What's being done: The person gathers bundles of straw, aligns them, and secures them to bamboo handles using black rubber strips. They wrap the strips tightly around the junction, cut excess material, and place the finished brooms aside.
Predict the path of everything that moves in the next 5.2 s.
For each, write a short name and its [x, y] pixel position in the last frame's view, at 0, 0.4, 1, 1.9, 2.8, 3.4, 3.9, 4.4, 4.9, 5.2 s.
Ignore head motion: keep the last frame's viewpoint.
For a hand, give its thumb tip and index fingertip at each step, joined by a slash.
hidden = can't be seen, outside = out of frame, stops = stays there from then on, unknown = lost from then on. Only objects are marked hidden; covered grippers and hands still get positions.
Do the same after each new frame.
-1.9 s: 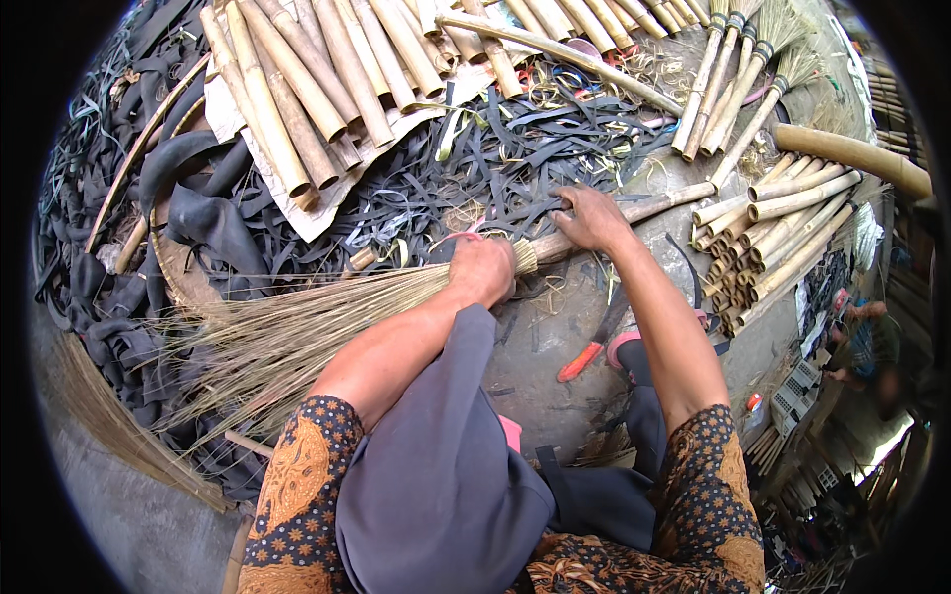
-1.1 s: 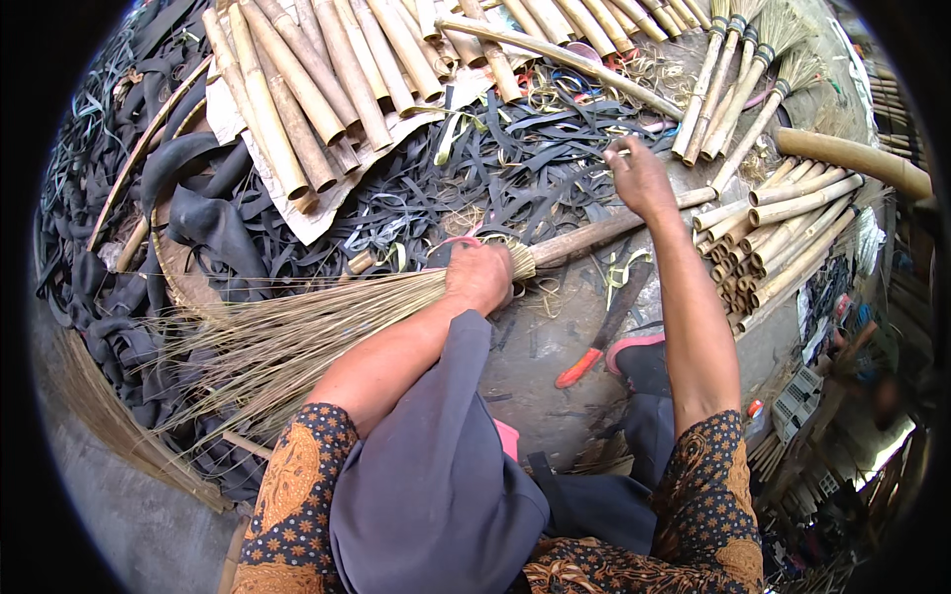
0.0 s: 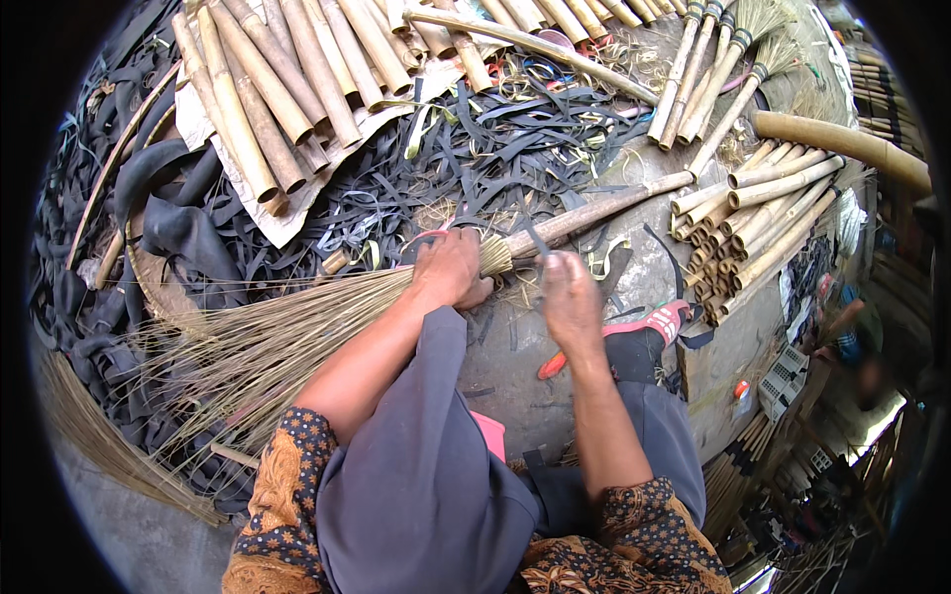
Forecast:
straw broom with bamboo handle: [487, 257] [481, 259] [485, 251] [495, 311] [478, 262] [478, 250] [504, 298] [488, 250] [487, 252] [482, 262]
black rubber strip: [538, 244] [491, 256] [503, 269] [493, 313] [496, 257] [503, 300] [505, 297] [497, 249] [500, 254] [495, 260]
left hand: [487, 282]/[467, 238] [484, 283]/[477, 228] [468, 265]/[463, 254] [494, 366]/[503, 338] [479, 277]/[475, 250] [486, 268]/[467, 251] [505, 341]/[507, 314] [503, 281]/[473, 240] [490, 267]/[480, 249] [484, 288]/[470, 255]
right hand: [551, 256]/[546, 261] [495, 245]/[494, 273] [524, 303]/[511, 316] [502, 266]/[506, 258] [517, 238]/[500, 255] [527, 361]/[519, 383] [524, 285]/[521, 279] [524, 252]/[522, 254] [505, 250]/[501, 258] [515, 265]/[511, 273]

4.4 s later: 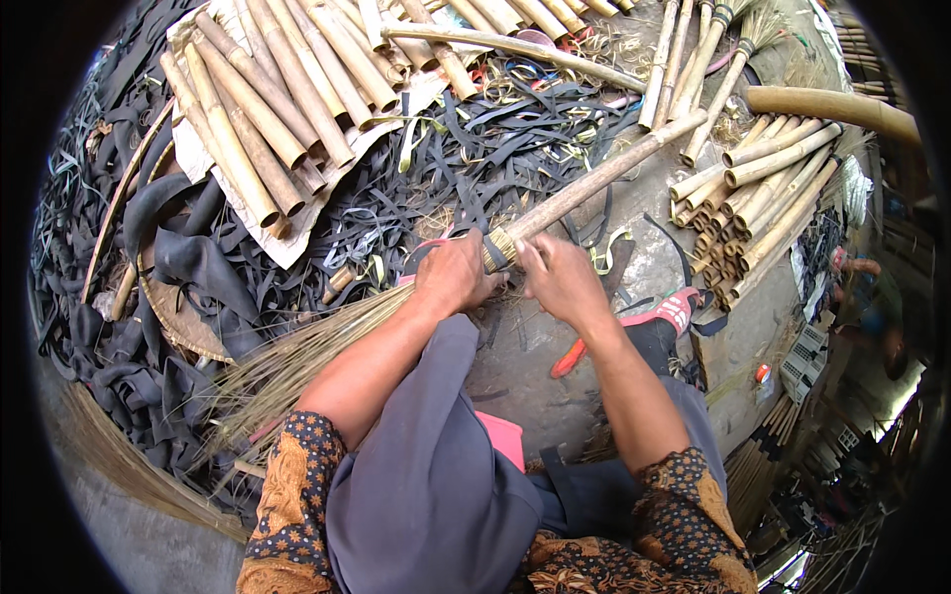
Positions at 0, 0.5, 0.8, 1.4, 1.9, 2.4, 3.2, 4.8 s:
straw broom with bamboo handle: [487, 254] [488, 256] [484, 266] [482, 256] [478, 259] [498, 286] [486, 267] [489, 274]
black rubber strip: [495, 252] [499, 257] [496, 264] [511, 291] [499, 288] [501, 287] [496, 267] [493, 273]
left hand: [505, 283]/[472, 246] [492, 271]/[481, 253] [488, 292]/[471, 260] [493, 281]/[470, 258] [490, 285]/[474, 264] [517, 321]/[510, 302] [491, 286]/[467, 260] [506, 294]/[478, 265]
right hand: [521, 253]/[521, 255] [504, 253]/[501, 261] [516, 267]/[513, 274] [538, 337]/[525, 351] [546, 373]/[543, 382] [507, 275]/[508, 266] [506, 285]/[499, 302] [503, 249]/[496, 231]

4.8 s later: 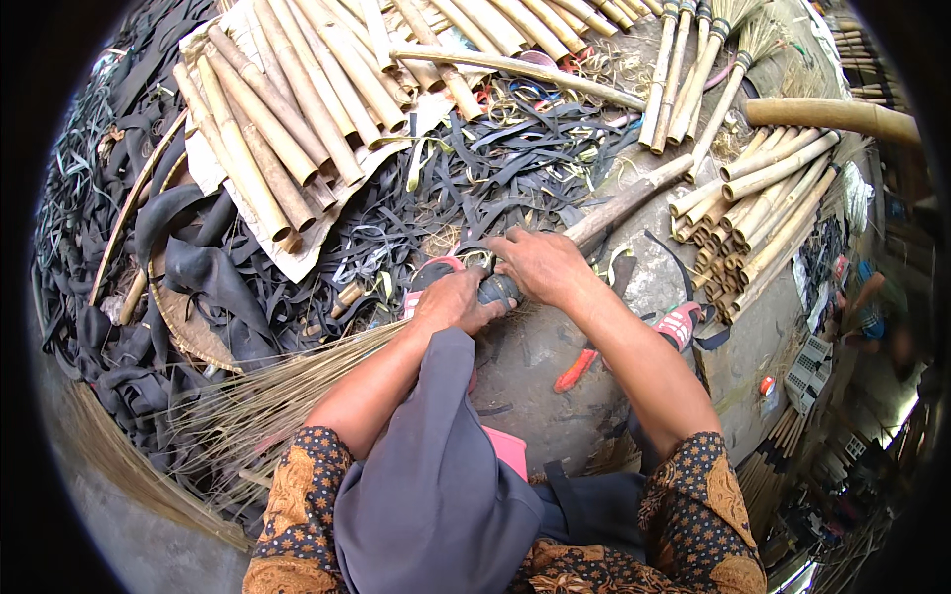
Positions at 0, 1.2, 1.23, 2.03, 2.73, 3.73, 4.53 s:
machete with orange handle: [606, 312] [606, 312] [606, 312] [606, 312] [605, 324] [551, 313] [572, 300]
left hand: [510, 310]/[483, 282] [502, 295]/[472, 284] [503, 295]/[471, 285] [498, 299]/[479, 269] [510, 302]/[485, 266] [492, 302]/[467, 285] [496, 301]/[470, 278]
right hand: [507, 266]/[500, 249] [505, 307]/[515, 299] [504, 307]/[515, 298] [553, 304]/[573, 293] [589, 330]/[591, 331] [552, 326]/[560, 333] [564, 315]/[567, 330]

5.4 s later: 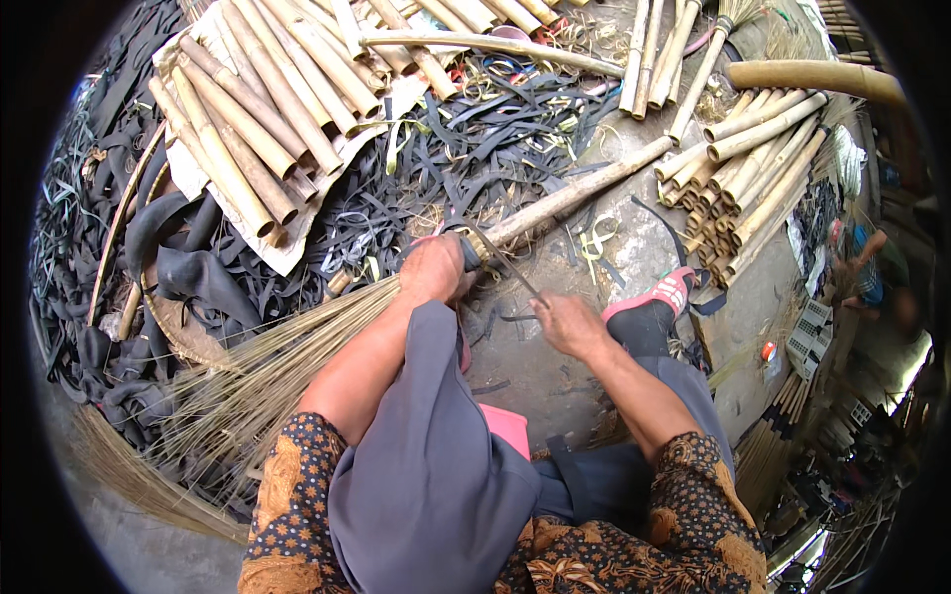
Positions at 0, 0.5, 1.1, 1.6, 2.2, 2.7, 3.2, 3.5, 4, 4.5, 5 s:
machete with orange handle: [530, 290] [557, 275] [564, 274] [526, 283] [523, 293] [546, 281] [529, 287] [527, 287] [521, 282] stops
left hand: [467, 280]/[446, 254] [472, 277]/[449, 250] [474, 274]/[450, 250] [476, 274]/[454, 239] [470, 274]/[448, 249] [475, 273]/[452, 245] [471, 274]/[447, 247] [465, 273]/[445, 244] [472, 274]/[442, 239] [469, 271]/[439, 233] [478, 272]/[445, 247]
right hand: [532, 304]/[540, 311] [546, 289]/[553, 298] [544, 293]/[549, 302] [530, 299]/[539, 310] [525, 306]/[535, 313] [539, 297]/[546, 310] [532, 301]/[542, 306] [528, 302]/[539, 306] [527, 292]/[537, 293] [525, 297]/[534, 302] [531, 303]/[540, 301]

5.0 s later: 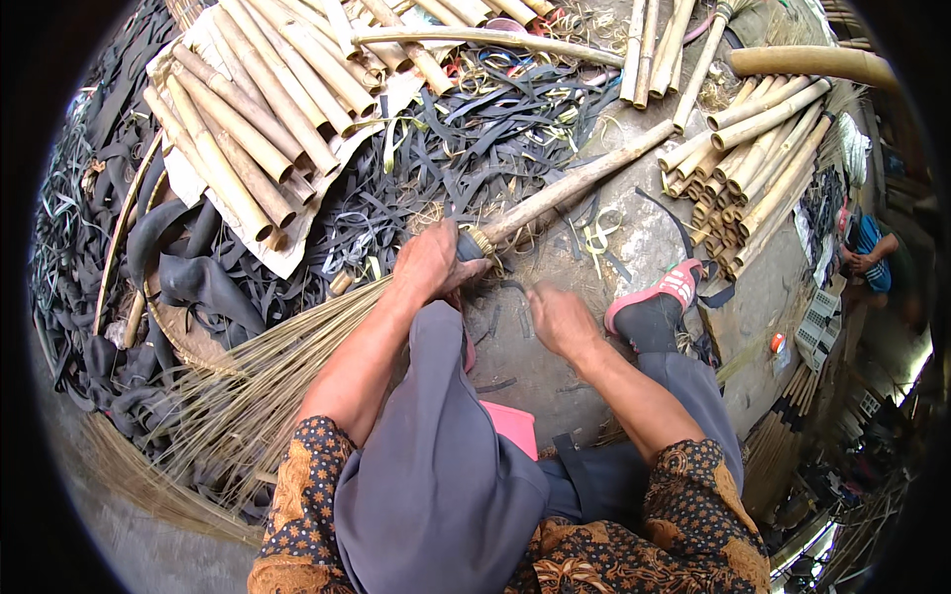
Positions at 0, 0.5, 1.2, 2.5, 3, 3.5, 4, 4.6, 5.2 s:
straw broom with bamboo handle: [461, 248] [460, 252] [464, 260] [464, 269] [457, 258] stops
machete with orange handle: [522, 282] [539, 274] [538, 286] [592, 261] stops
black rubber strip: hidden hidden hidden hidden [461, 301] [540, 285] [523, 287] [454, 259] [475, 289]
left hand: [480, 269]/[446, 245] [487, 262]/[450, 240] [475, 291]/[449, 241] [444, 307]/[427, 274] [444, 309]/[419, 266] [455, 309]/[424, 273] [460, 307]/[426, 264] [456, 301]/[434, 245] [452, 292]/[433, 256]
right hand: [534, 299]/[544, 297] [535, 300]/[545, 301] [542, 305]/[550, 309] [452, 254]/[468, 235] [490, 330]/[490, 323] [560, 298]/[559, 285] [527, 295]/[528, 290] [459, 260]/[459, 278] [511, 341]/[509, 353]

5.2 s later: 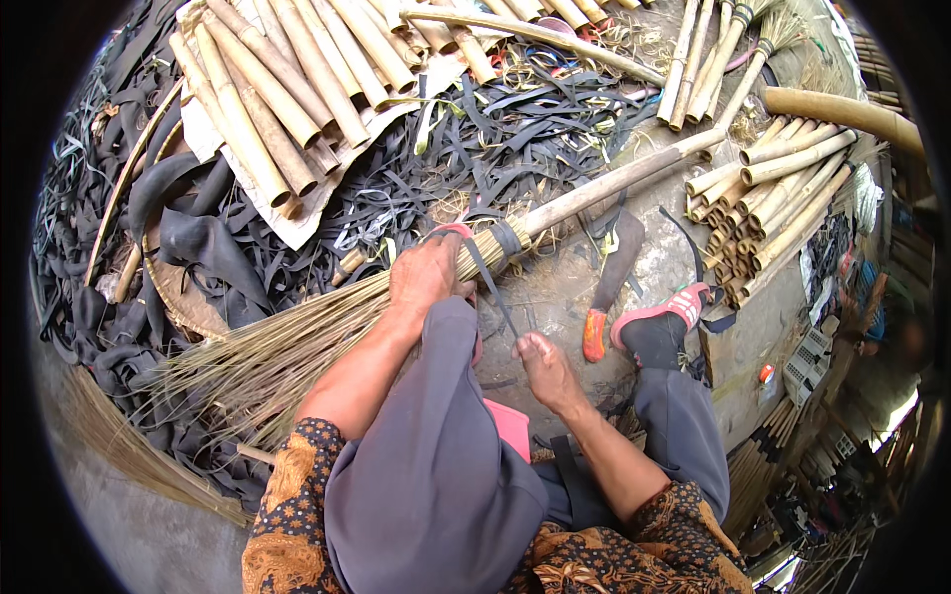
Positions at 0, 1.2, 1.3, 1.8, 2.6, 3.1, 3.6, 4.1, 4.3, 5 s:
straw broom with bamboo handle: [484, 248] [492, 253] [495, 254] [500, 250] [497, 238] [494, 233] [526, 279] [502, 252] [500, 252] [496, 242]
black rubber strip: [505, 238] hidden hidden [526, 231] [521, 226] [518, 222] [554, 267] [541, 251] [537, 245] [522, 229]
black rubber strip: [492, 285] [479, 243] [484, 243] [505, 262] [504, 262] [520, 293] [505, 291] [497, 250] stops
left hand: [469, 285]/[454, 246] [490, 289]/[472, 244] [492, 291]/[477, 244] [484, 283]/[477, 247] [484, 269]/[462, 239] [496, 254]/[463, 227] [512, 287]/[503, 291] [502, 277]/[474, 246] [506, 277]/[475, 242] [505, 266]/[470, 242]
right hand: [522, 342]/[517, 353] [478, 231]/[490, 228] [481, 231]/[488, 239] [510, 253]/[506, 251] [528, 295]/[522, 318] [562, 368]/[557, 385] [520, 267]/[520, 254] [511, 244]/[500, 208] [512, 234]/[508, 221] [517, 267]/[525, 262]

